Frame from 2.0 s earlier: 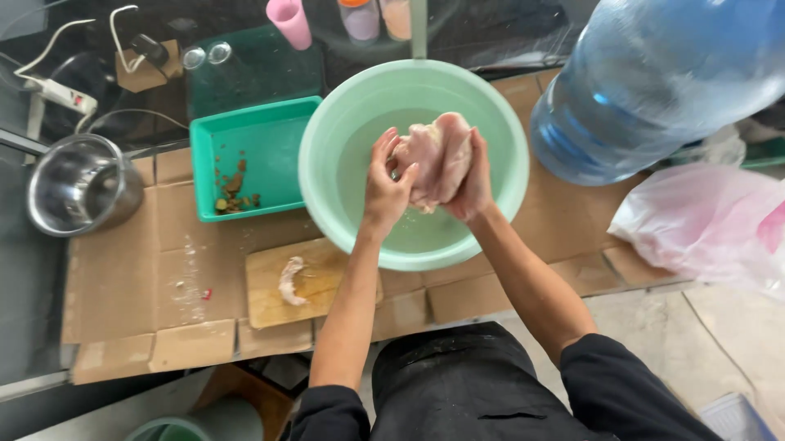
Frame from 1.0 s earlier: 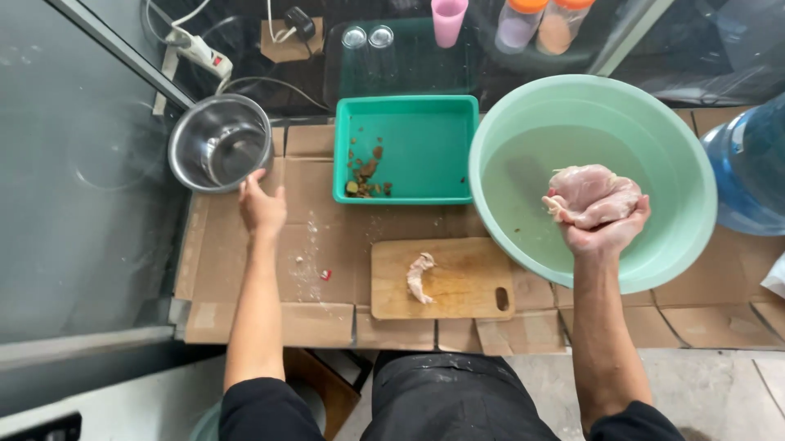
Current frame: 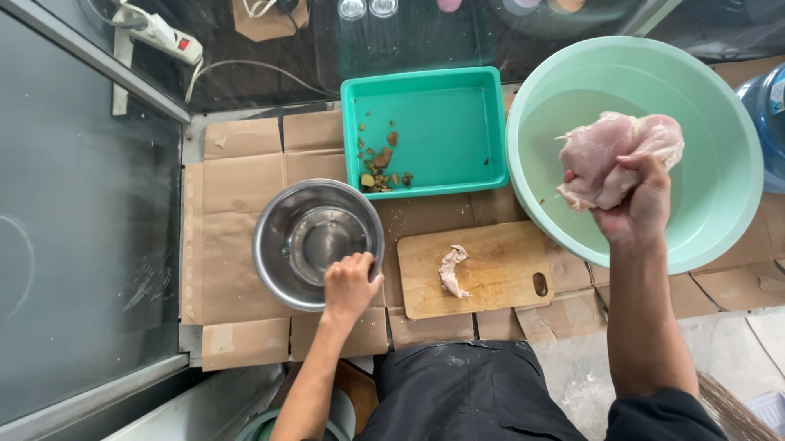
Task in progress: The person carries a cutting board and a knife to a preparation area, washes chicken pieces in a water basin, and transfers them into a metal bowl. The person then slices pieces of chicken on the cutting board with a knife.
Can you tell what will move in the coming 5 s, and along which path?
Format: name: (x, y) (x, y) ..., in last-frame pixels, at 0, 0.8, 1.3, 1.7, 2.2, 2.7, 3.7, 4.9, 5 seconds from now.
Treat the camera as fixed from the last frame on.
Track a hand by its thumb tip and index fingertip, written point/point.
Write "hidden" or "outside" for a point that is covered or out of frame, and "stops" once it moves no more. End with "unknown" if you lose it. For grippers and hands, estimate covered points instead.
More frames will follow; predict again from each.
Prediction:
large raw chicken breast: (617, 157) (344, 259) (345, 251) (352, 250) (347, 237) (352, 229) (349, 245) (361, 283) (360, 285)
steel bowl: (318, 244) (351, 264) stops
left hand: (380, 273)/(370, 262) (328, 267)/(325, 256) (335, 263)/(314, 241) (342, 274)/(329, 256) (337, 263)/(327, 258) (333, 249)/(330, 245) (311, 260)/(320, 261) (336, 301)/(338, 302) (333, 300)/(336, 301)
right hand: (626, 159)/(606, 126) (350, 263)/(329, 247) (365, 234)/(341, 235) (361, 243)/(344, 229) (359, 236)/(346, 236) (358, 227)/(345, 222) (362, 233)/(354, 232) (350, 242)/(352, 227) (372, 240)/(372, 221)

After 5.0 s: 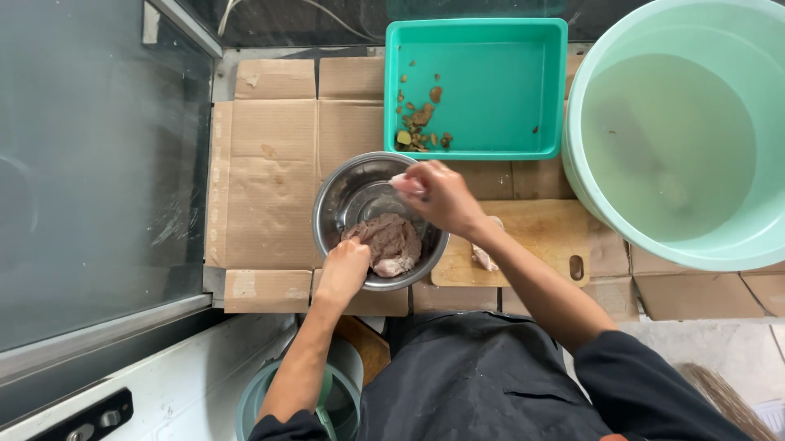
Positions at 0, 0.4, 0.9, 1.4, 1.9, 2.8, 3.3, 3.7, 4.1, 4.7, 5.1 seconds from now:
large raw chicken breast: (386, 243) (390, 242) (386, 242) (380, 245) (410, 244) (392, 241) (390, 253) (379, 238) (385, 221) (384, 220) (384, 228)
small rounded chicken piece: (406, 185) (499, 223) (506, 224) stops
small white scrap of chicken fat: hidden hidden hidden (348, 214) (426, 213) (525, 243) stops
left hand: (359, 255)/(361, 256) (367, 254)/(365, 251) (377, 242)/(376, 244) (343, 220)/(345, 215) (422, 214)/(426, 210) (391, 246)/(377, 224) (383, 233)/(383, 237) (367, 213)/(373, 218) (356, 206)/(376, 198) (366, 215)/(378, 204) (357, 221)/(371, 206)
right hand: (407, 196)/(410, 176) (499, 226)/(504, 207) (379, 260)/(370, 220) (380, 256)/(369, 218) (436, 217)/(427, 205) (429, 236)/(423, 224) (400, 242)/(402, 228) (400, 237)/(386, 216) (392, 220)/(390, 196) (392, 222)/(393, 215) (454, 216)/(455, 212)

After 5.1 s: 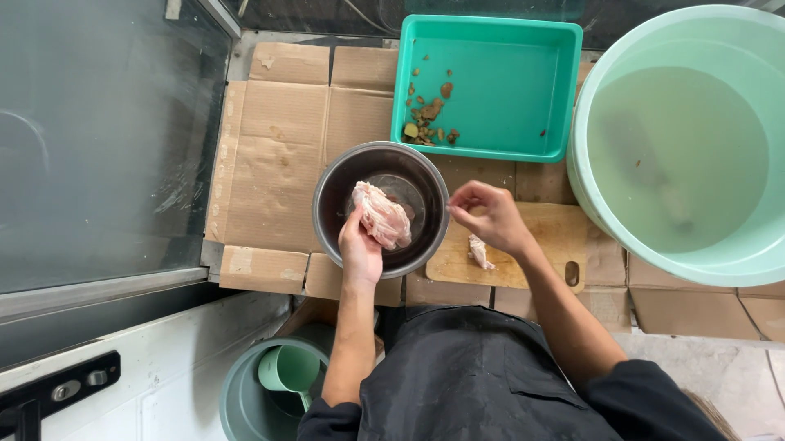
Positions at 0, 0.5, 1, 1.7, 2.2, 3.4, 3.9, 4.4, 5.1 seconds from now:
large raw chicken breast: (381, 216) (385, 220) (385, 219) (391, 205) (391, 193) (394, 199) (395, 204) (394, 209) (394, 214)
left hand: (355, 206)/(371, 194) (386, 214)/(384, 208) (375, 212)/(381, 204) (370, 234)/(375, 212) (377, 231)/(376, 213) (391, 207)/(372, 189) (368, 201)/(367, 199) (376, 209)/(371, 201) (358, 208)/(369, 209)
right hand: (452, 210)/(453, 205) (470, 239)/(472, 234) (429, 209)/(428, 193) (418, 182)/(395, 171) (419, 173)/(407, 147) (400, 188)/(391, 167) (397, 195)/(392, 174) (389, 209)/(385, 185) (388, 204)/(379, 188)

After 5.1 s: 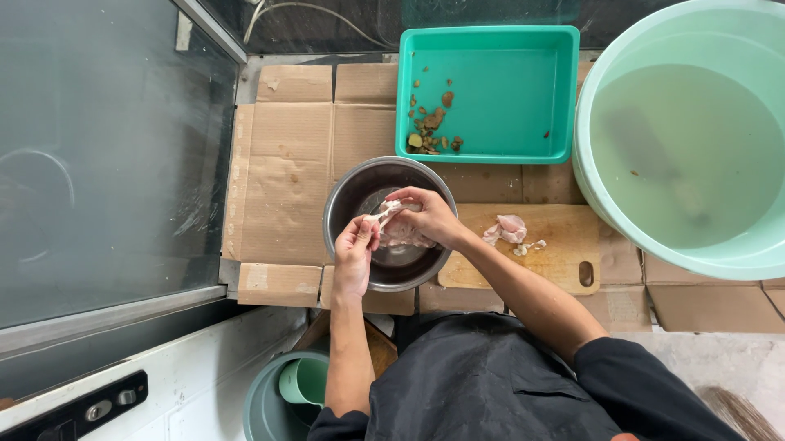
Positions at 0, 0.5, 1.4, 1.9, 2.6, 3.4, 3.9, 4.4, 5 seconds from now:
large raw chicken breast: (402, 225) (399, 228) (370, 205) stops
steel bowl: (390, 223) (390, 223) (390, 223) (390, 223) (390, 223) (390, 223) (380, 222) (346, 196) (350, 196)
steel cleaver: (656, 158) (656, 158) (656, 158) (656, 158) (656, 158) (656, 158) (656, 158) (656, 158) (640, 157)
small pinkish scrap of chicken fat: (378, 217) (315, 229) (521, 240) (560, 248) stops
left hand: (367, 223)/(377, 223) (300, 232)/(316, 229) (531, 247)/(530, 230) (511, 255)/(516, 223) (495, 272)/(494, 248) (505, 273)/(502, 259) (460, 263)/(451, 246) (391, 257)/(383, 251) (483, 258)/(480, 245)
right hand: (396, 217)/(386, 202) (393, 214)/(390, 197) (543, 240)/(537, 233) (587, 264)/(597, 242) (589, 280)/(605, 264) (571, 282)/(590, 268) (528, 277)/(530, 261) (699, 190)/(701, 176) (669, 204)/(678, 191)

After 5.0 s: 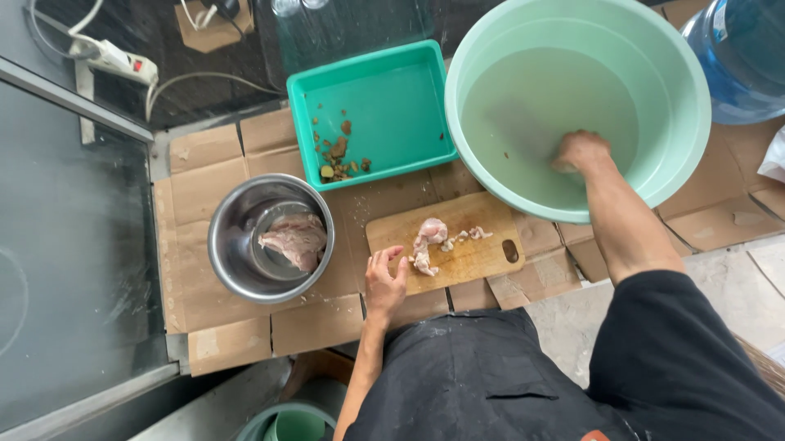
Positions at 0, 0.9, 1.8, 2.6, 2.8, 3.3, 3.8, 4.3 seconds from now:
steel cleaver: (530, 132) (543, 83) (526, 95) (475, 118) (470, 130) (474, 149) (450, 185) (457, 219)
curved raw chicken strip: (421, 257) (421, 257) (421, 257) (422, 253) (431, 245) (443, 241) (414, 260) (426, 254)
small rounded chicken piece: (432, 230) (436, 235) (399, 243) (385, 258) stops
left hand: (404, 261)/(399, 249) (440, 244)/(434, 224) (407, 244)/(399, 239) (424, 273)/(423, 244) (442, 258)/(434, 244) (438, 229)/(448, 234) (422, 258)/(425, 269) (423, 261)/(421, 237)
right hand: (562, 167)/(568, 154) (560, 118)/(563, 114) (544, 128)/(547, 126) (501, 154)/(502, 149) (498, 164)/(500, 159) (500, 186)/(501, 179) (478, 222)/(477, 219) (480, 250)/(479, 247)

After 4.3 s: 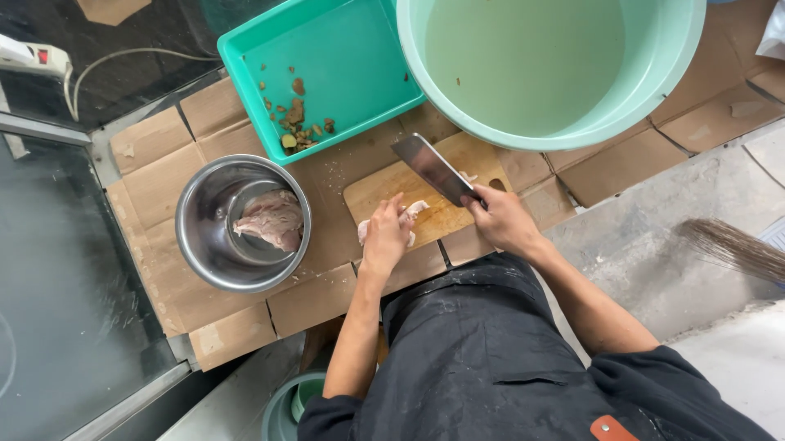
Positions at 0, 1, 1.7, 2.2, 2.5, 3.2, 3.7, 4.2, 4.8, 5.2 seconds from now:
steel cleaver: (435, 172) (423, 196) (412, 199) (417, 191) (422, 184) (422, 179) (420, 196) (418, 203) (421, 208) (423, 209)
left hand: (408, 222)/(402, 197) (424, 219)/(419, 216) (425, 218)/(418, 214) (422, 217)/(417, 208) (421, 218)/(417, 209) (420, 220)/(415, 209) (424, 212)/(419, 208) (423, 209)/(418, 204) stops
right hand: (464, 202)/(463, 198) (454, 234)/(445, 209) (446, 237)/(443, 215) (445, 226)/(446, 209) (446, 218)/(449, 202) (447, 215)/(445, 189) (444, 234)/(445, 209) (447, 241)/(443, 215) (452, 247)/(448, 218) (449, 247)/(447, 225)

